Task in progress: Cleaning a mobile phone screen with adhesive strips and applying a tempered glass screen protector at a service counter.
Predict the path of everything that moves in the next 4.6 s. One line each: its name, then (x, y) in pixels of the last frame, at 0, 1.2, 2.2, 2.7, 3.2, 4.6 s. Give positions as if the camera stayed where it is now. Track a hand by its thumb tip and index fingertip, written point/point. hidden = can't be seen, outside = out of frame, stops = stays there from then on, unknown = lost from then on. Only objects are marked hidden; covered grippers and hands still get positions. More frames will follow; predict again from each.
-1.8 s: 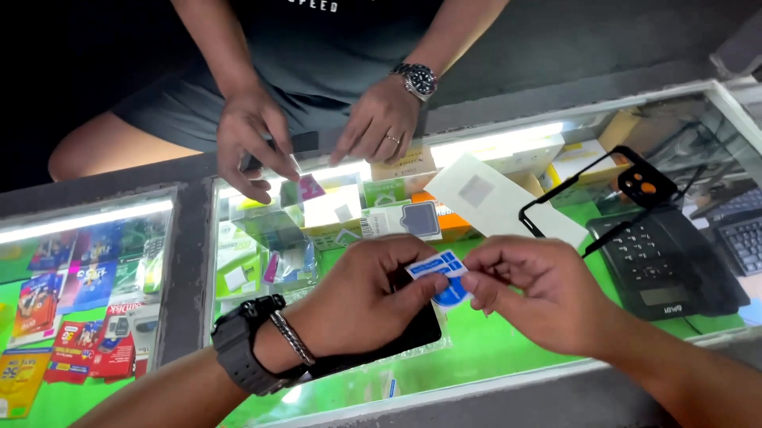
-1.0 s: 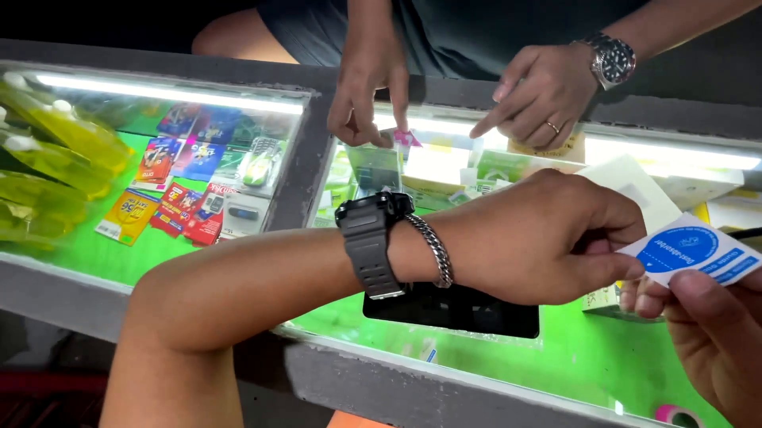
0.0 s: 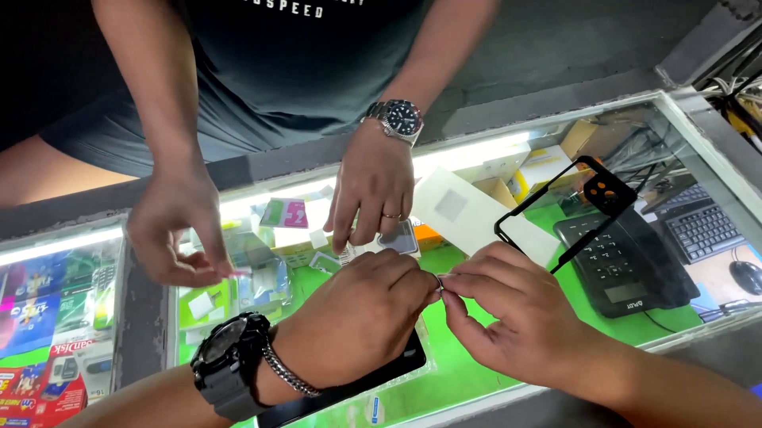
round blue and white dust-absorber sticker: hidden hidden (446, 276) (450, 283) (454, 284) (447, 325)
white sticker card with blue adhesive strips: (439, 285) (462, 283) (436, 261) (447, 283) (443, 276) (364, 266)
left hand: (426, 297)/(425, 296) (431, 304)/(450, 306) (438, 288)/(440, 287) (445, 295)/(434, 297) (451, 305)/(435, 310) (277, 301)/(287, 305)
right hand: (442, 293)/(445, 285) (475, 281)/(476, 283) (461, 285)/(451, 277) (449, 292)/(453, 282) (458, 285)/(460, 285) (465, 328)/(473, 342)

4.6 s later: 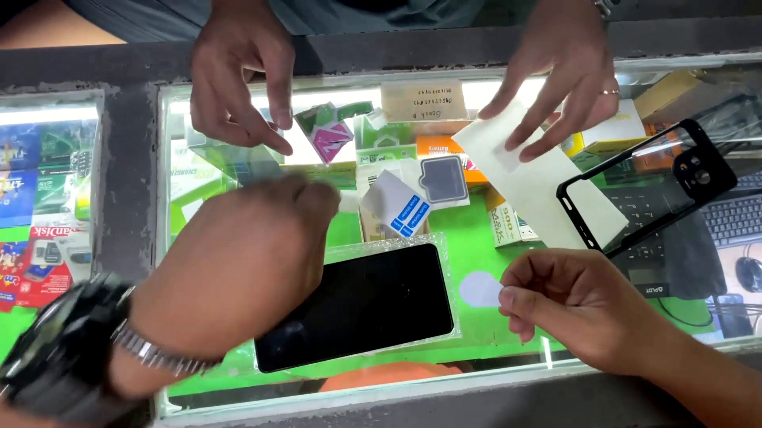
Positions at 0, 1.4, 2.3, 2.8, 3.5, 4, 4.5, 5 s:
round blue and white dust-absorber sticker: (481, 289) (468, 310) (463, 336) (466, 339) (468, 339) (468, 340) (458, 342) (457, 340)
left hand: (292, 232)/(303, 239) (427, 343)/(408, 330) (429, 342)/(410, 327) (444, 343)/(412, 308) (444, 347)/(412, 320) (445, 346)/(412, 318) (446, 351)/(418, 326) (446, 352)/(418, 331)
right hand: (503, 297)/(509, 313) (489, 314)/(502, 337) (484, 340)/(488, 359) (490, 347)/(490, 361) (493, 346)/(494, 362) (491, 345)/(494, 364) (478, 340)/(486, 364) (477, 337)/(491, 361)

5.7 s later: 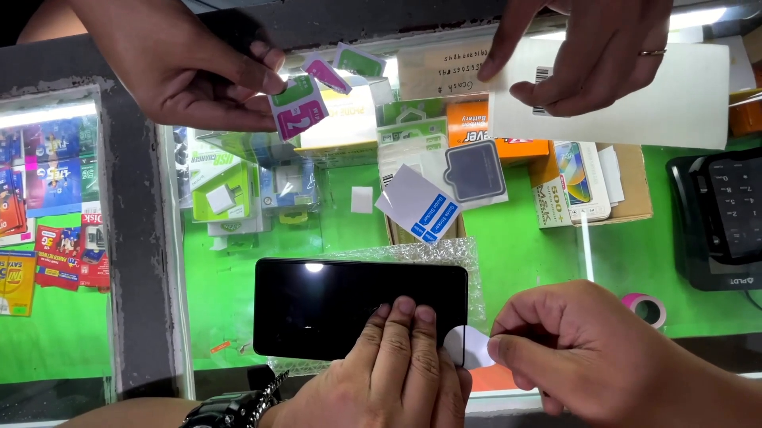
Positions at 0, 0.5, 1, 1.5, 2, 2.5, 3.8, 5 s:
black smartphone: (361, 311) (358, 313) (360, 312) (361, 312) (362, 314) (362, 313) (362, 316) (388, 324)
round blue and white dust-absorber sticker: (468, 347) (465, 346) (459, 344) (457, 345) (458, 345) (457, 343) (458, 344) (526, 348)
left hand: (457, 370)/(438, 359) (451, 359)/(438, 331) (453, 356)/(432, 358) (457, 362)/(437, 364) (454, 362)/(437, 365) (460, 366)/(438, 365) (464, 372)/(433, 349) (384, 320)/(350, 323)
right hand: (492, 343)/(498, 373) (487, 344)/(495, 371) (482, 344)/(502, 375) (485, 345)/(498, 372) (487, 347)/(504, 366) (490, 352)/(501, 361) (490, 352)/(504, 356) (546, 334)/(566, 348)

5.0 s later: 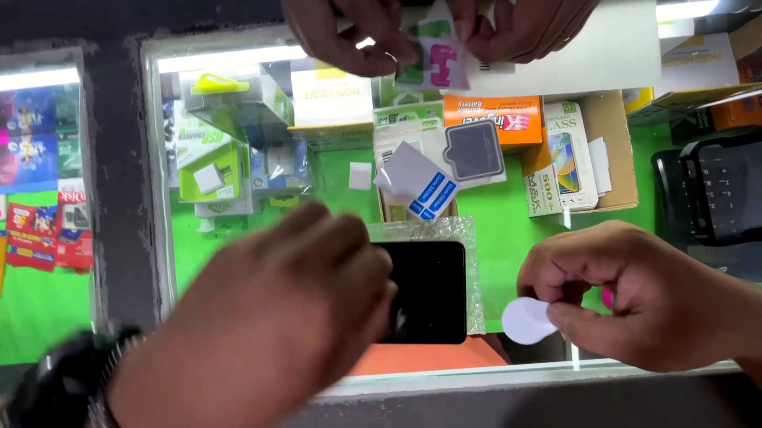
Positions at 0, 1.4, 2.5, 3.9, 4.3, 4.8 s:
black smartphone: (395, 292) (386, 295) (394, 291) (358, 286) stops
round blue and white dust-absorber sticker: (526, 321) (489, 378) (516, 364) (552, 385) outside (533, 386)
left hand: (391, 288)/(357, 292) (399, 297)/(345, 298) (413, 300)/(351, 302) (443, 326)/(394, 296) (463, 331)/(405, 291) (368, 254)/(354, 229)
right hand: (547, 308)/(566, 320) (545, 352)/(563, 365) (551, 342)/(567, 363) (552, 353)/(569, 370) (544, 355)/(572, 369) (554, 270)/(558, 275)

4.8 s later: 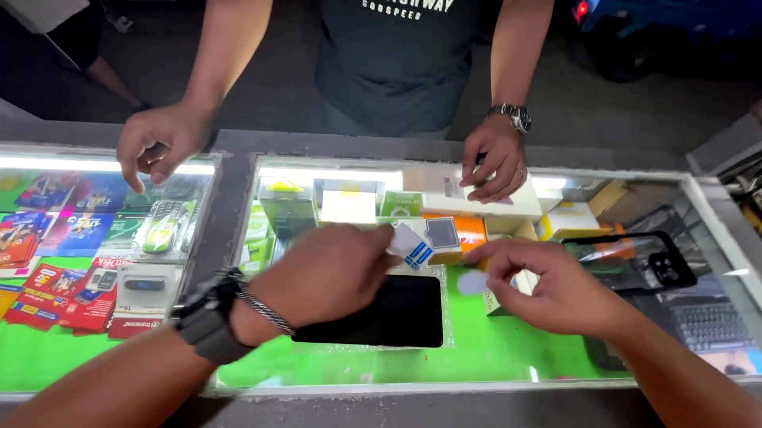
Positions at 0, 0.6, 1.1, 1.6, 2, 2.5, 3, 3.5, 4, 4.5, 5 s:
black smartphone: (369, 311) (369, 311) (369, 311) (373, 309) (374, 323) (326, 310) (335, 329) (335, 339) (356, 303) (347, 306) (344, 316)
round blue and white dust-absorber sticker: (473, 282) (397, 232) (392, 237) (258, 246) stops
white sticker card with blue adhesive strips: (411, 246) (405, 244) (400, 245) (256, 247) stops
clear bubble wrap sleeve: (417, 271) (417, 271) (417, 271) (417, 271) (377, 278) (358, 323) (329, 409) (353, 377) (378, 343) (372, 332) (365, 314)
left hand: (389, 264)/(379, 256) (296, 360)/(322, 258) (296, 359)/(313, 268) (339, 356)/(347, 272) (348, 381)/(325, 315) (311, 351)/(301, 303) (277, 313)/(346, 276) (303, 308)/(365, 311) (335, 345)/(331, 291) (328, 347)/(340, 283) (321, 346)/(344, 280)
right hand: (489, 285)/(492, 289) (417, 247)/(421, 235) (420, 252)/(411, 243) (431, 337)/(417, 264) (419, 347)/(408, 275) (383, 269)/(339, 269) (404, 288)/(375, 248) (457, 324)/(443, 269) (465, 316)/(453, 258) (463, 328)/(447, 267) (397, 373)/(384, 278)

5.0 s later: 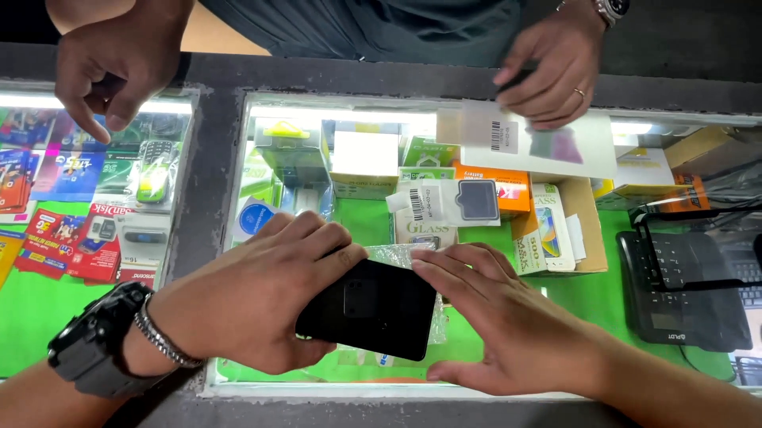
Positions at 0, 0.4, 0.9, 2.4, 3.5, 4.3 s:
black smartphone: (363, 306) (359, 300) (356, 307) (356, 302) (352, 303) (368, 278)
left hand: (336, 348)/(363, 267) (325, 346)/(347, 262) (296, 328)/(372, 264) (343, 361)/(354, 246) (332, 361)/(351, 247) (344, 299)/(367, 243)
right hand: (426, 377)/(415, 264) (411, 391)/(426, 286) (419, 363)/(417, 302) (428, 347)/(412, 339) (394, 372)/(375, 377) (456, 308)/(470, 303)

